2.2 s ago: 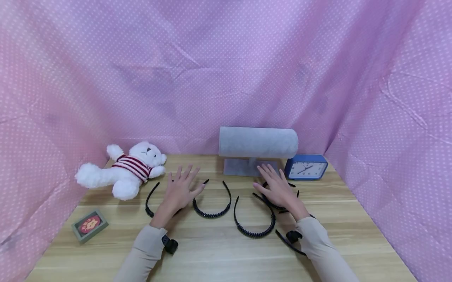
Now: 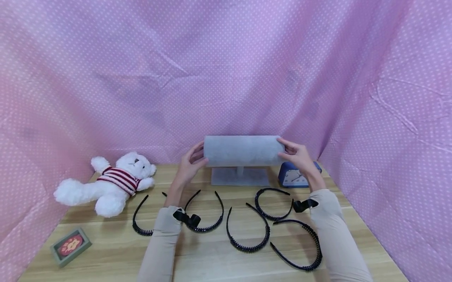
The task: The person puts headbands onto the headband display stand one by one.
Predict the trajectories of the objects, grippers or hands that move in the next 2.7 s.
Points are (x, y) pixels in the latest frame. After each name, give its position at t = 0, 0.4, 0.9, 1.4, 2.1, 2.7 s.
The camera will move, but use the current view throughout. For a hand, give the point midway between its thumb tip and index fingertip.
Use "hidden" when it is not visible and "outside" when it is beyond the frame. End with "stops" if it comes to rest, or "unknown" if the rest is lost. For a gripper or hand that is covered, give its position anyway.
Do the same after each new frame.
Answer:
grey headband display stand: (244, 156) (236, 156) (225, 157) (212, 157) (199, 157) (197, 157)
left hand: (203, 151) (195, 152) (184, 153) (172, 155) (163, 154) (162, 153)
right hand: (278, 146) (271, 146) (260, 146) (247, 146) (233, 146) (230, 146)

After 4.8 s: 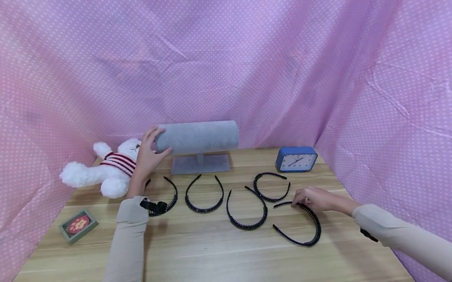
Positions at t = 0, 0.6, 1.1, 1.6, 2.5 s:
black toothed headband: (299, 223) (289, 226) (285, 225) (279, 211) hidden
black toothed headband: (247, 209) (243, 207) (240, 205) (237, 202) (237, 202)
right hand: (300, 207) (299, 216) (303, 223) (300, 217) unknown

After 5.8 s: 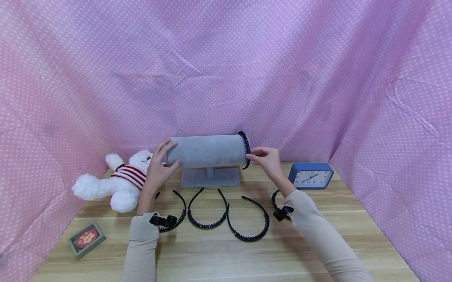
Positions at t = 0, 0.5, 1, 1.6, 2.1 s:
right hand: (247, 154) (250, 148) (249, 136) (242, 136) (236, 139)

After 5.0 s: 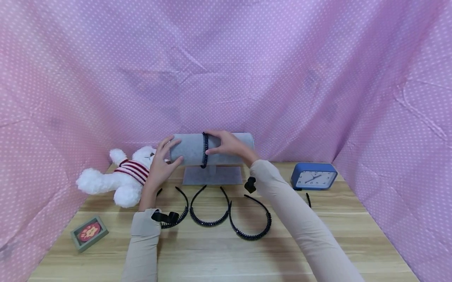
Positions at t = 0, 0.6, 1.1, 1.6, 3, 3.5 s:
black toothed headband: (206, 149) (194, 149) (190, 149) stops
right hand: (202, 142) (189, 145) (185, 146) (185, 147) (194, 152) (233, 169)

